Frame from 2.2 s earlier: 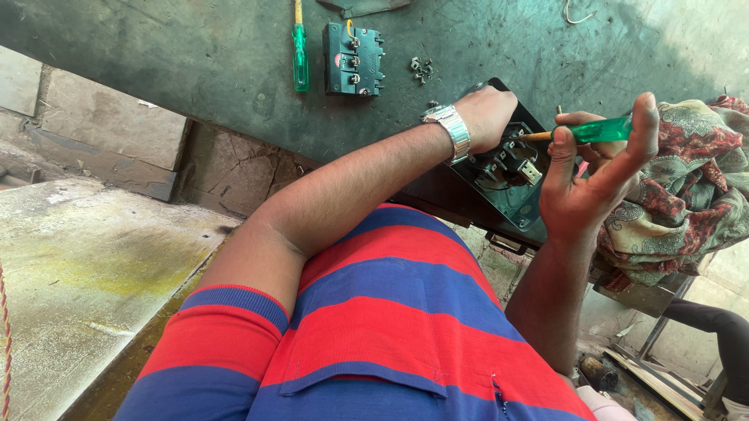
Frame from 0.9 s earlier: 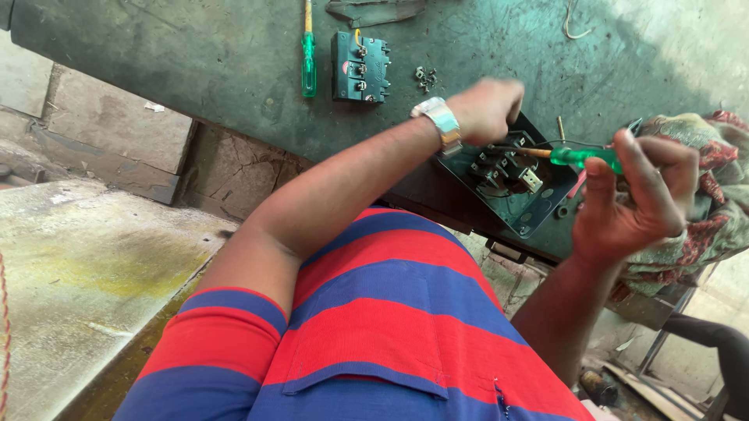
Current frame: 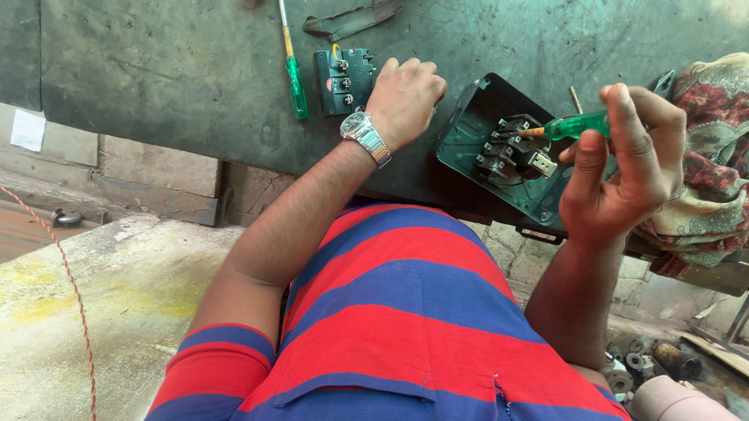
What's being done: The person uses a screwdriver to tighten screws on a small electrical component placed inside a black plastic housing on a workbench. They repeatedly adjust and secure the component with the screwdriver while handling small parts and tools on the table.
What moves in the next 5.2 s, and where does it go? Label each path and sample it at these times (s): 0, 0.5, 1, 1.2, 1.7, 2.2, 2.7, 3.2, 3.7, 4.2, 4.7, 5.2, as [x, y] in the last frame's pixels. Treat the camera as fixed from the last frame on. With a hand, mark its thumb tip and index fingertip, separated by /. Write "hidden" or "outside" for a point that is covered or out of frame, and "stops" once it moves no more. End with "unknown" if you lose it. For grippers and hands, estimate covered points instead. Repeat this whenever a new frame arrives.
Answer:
green-handled screwdriver with yellow sleeve: [559, 129] [579, 130] [586, 129] [581, 131] [579, 133] [574, 134] [584, 135] [579, 132] [562, 134] [559, 133] stops
small metal terminal screw: hidden hidden [469, 92] [435, 85] stops
small metal terminal clamp: hidden hidden hidden hidden hidden hidden [482, 125] [490, 136] [483, 139] [490, 142] [498, 135] [489, 136]
left hand: [428, 103]/[432, 102] [439, 95]/[434, 93] [460, 86]/[466, 91] [452, 83]/[446, 81] [434, 104]/[430, 97] [439, 106]/[440, 103] [477, 133]/[487, 108] [485, 141]/[489, 131] [482, 148]/[485, 128] [484, 144]/[487, 136] [494, 136]/[494, 128] [482, 137]/[486, 130]
right hand: [587, 128]/[611, 92] [604, 128]/[627, 96] [622, 130]/[641, 96] [618, 132]/[636, 99] [594, 133]/[623, 107] [592, 139]/[610, 106] [619, 135]/[635, 97] [592, 135]/[616, 94] [572, 129]/[593, 109] [572, 129]/[593, 109] [597, 140]/[602, 106] [600, 143]/[626, 92]

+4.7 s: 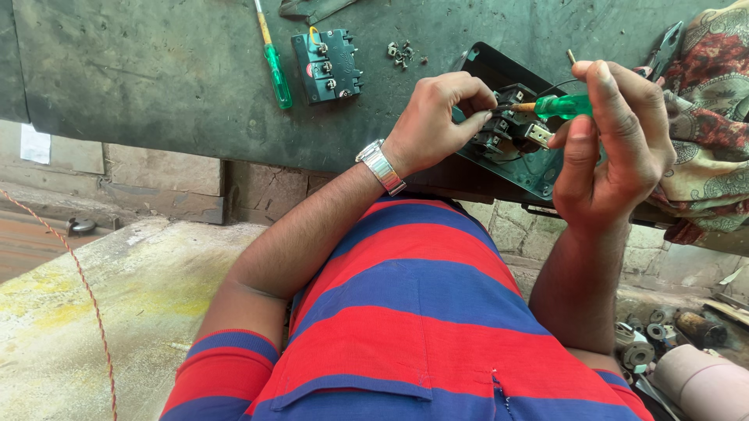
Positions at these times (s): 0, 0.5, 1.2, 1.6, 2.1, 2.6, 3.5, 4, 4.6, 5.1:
green-handled screwdriver with yellow sleeve: [548, 106] [549, 102] [540, 108] [543, 106] [540, 106] [530, 104] [527, 99] [545, 137] [531, 135] [536, 131]
left hand: [488, 113]/[488, 105] [477, 114]/[481, 106] [464, 115]/[471, 111] [459, 125]/[465, 120] [464, 127]/[468, 117] [465, 123]/[469, 117] [466, 127]/[472, 122] stops
right hand: [589, 113]/[594, 74] [594, 116]/[621, 55] [565, 97]/[579, 75] [570, 97]/[583, 72] [562, 100]/[576, 73] [547, 102]/[561, 74] [527, 98]/[564, 60] [554, 140]/[622, 112] [539, 141]/[585, 116] [553, 139]/[610, 109]

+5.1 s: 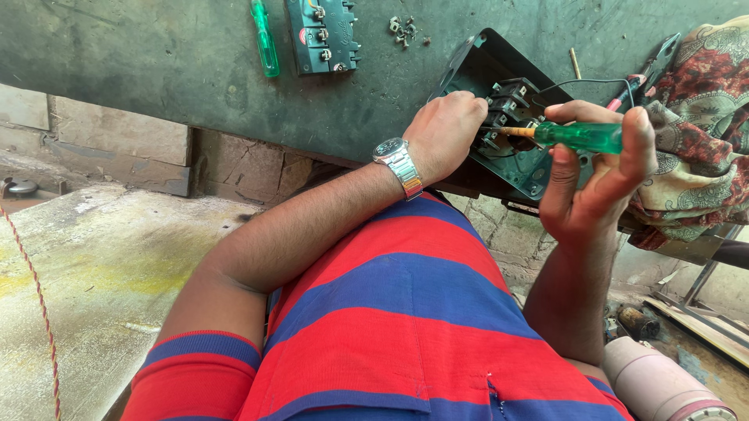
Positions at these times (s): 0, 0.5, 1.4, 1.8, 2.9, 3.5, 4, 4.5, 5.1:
green-handled screwdriver with yellow sleeve: [549, 134] [544, 136] [546, 142] [547, 143] [565, 154] [553, 152] stops
left hand: [465, 123]/[472, 120] [462, 125]/[470, 114] [472, 131]/[491, 98] [472, 132]/[495, 99] [413, 58]/[413, 55] [422, 68]/[425, 60] [405, 57]/[408, 46] [393, 58]/[394, 51] [403, 54]/[400, 44]
right hand: [562, 144]/[634, 121] [591, 154]/[614, 116] [582, 168]/[607, 117] [599, 180]/[611, 127] [590, 181]/[609, 138] [585, 179]/[601, 136] [584, 184]/[603, 141] [574, 181]/[594, 142] [576, 181]/[592, 142]

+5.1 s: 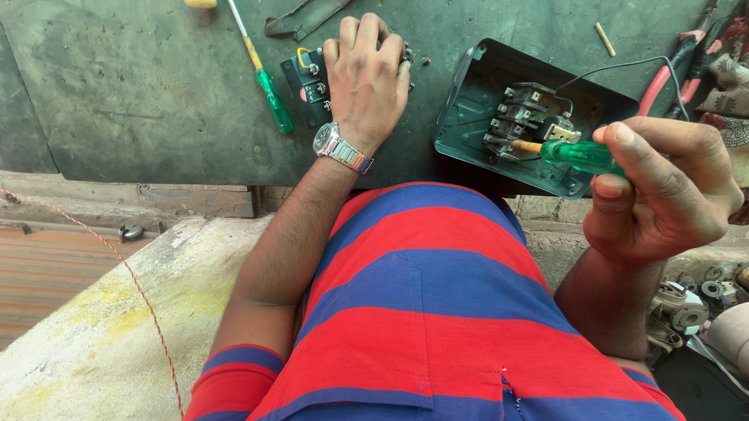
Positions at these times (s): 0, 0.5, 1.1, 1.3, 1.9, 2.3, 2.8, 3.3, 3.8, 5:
green-handled screwdriver with yellow sleeve: [557, 151] [558, 151] [559, 153] [560, 154] [564, 143] [568, 148] [553, 144] [537, 129] [703, 116] [519, 138]
small metal terminal clamp: hidden [410, 54] [392, 51] [399, 50] [511, 106] [505, 107] [503, 107] [493, 89] hidden hidden
left hand: [405, 63]/[398, 57] [410, 66]/[403, 60] [394, 50]/[387, 45] [402, 50]/[393, 45] [504, 109]/[511, 99] [495, 105]/[509, 96] [489, 103]/[502, 98] [485, 89]/[486, 83] [490, 94]/[496, 90] [499, 87]/[501, 74]
right hand: [592, 177]/[612, 127] [593, 179]/[608, 129] [593, 182]/[609, 132] [594, 182]/[611, 133] [610, 182]/[628, 124] [599, 169]/[628, 126] [580, 148]/[598, 105] [568, 141]/[571, 93] outside [560, 144]/[586, 100]

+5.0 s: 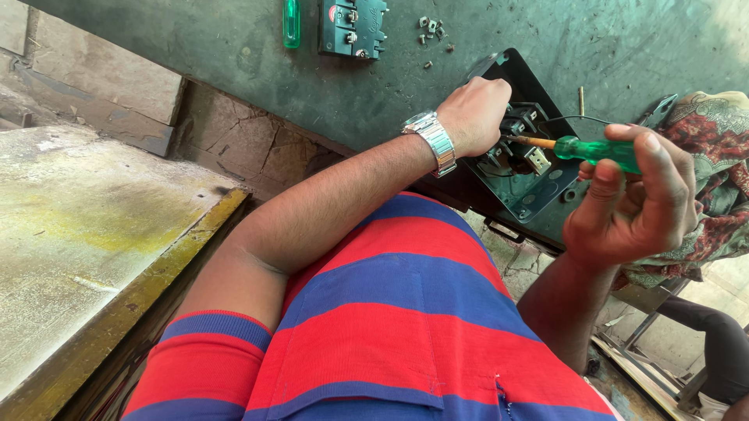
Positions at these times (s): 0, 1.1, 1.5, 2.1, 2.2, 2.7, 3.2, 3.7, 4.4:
green-handled screwdriver with yellow sleeve: [570, 147] [574, 136] [582, 127] [582, 138] [588, 139] [596, 128] [584, 132] [584, 137] [593, 136]
left hand: [487, 119]/[492, 109] [489, 119]/[491, 109] [488, 118]/[490, 109] [489, 121]/[494, 113] [489, 125]/[495, 119] [486, 131]/[494, 126] [479, 129]/[511, 101] [481, 132]/[506, 116] [483, 137]/[507, 116]
right hand: [604, 162]/[645, 133] [614, 143]/[650, 110] [624, 130]/[664, 91] [618, 142]/[652, 117] [622, 143]/[652, 121] [625, 148]/[650, 115] [631, 142]/[638, 117] [595, 135]/[636, 102] [626, 148]/[643, 108]

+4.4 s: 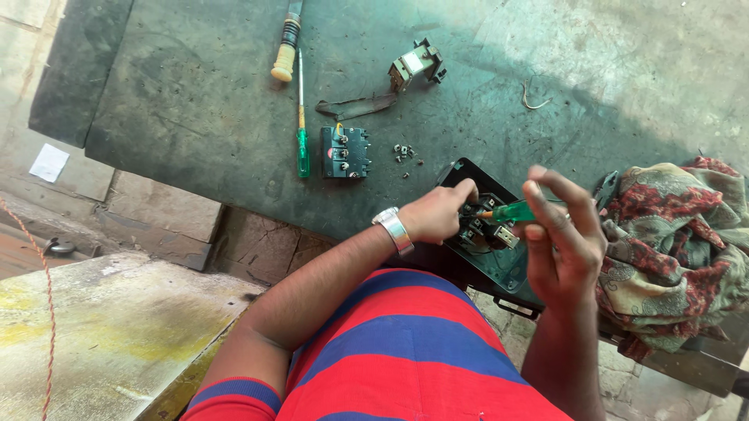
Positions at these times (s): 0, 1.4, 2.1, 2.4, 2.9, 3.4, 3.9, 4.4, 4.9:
green-handled screwdriver with yellow sleeve: [503, 213] [510, 214] [505, 217] [505, 213] [504, 210] [505, 212] [502, 207] [529, 154] [487, 105]
left hand: [454, 214]/[471, 195] [467, 215]/[488, 182] [456, 211]/[477, 174] [453, 210]/[473, 172] [450, 213]/[477, 168] [447, 209]/[474, 168] [451, 200]/[475, 165] [414, 174]/[424, 163] [410, 150]/[415, 147]
right hand: [531, 219]/[530, 190] [537, 213]/[541, 191] [516, 213]/[535, 187] [525, 210]/[530, 191] [529, 213]/[539, 183] [519, 220]/[528, 191] [507, 210]/[525, 183] [534, 172]/[556, 177] [450, 162]/[455, 138]

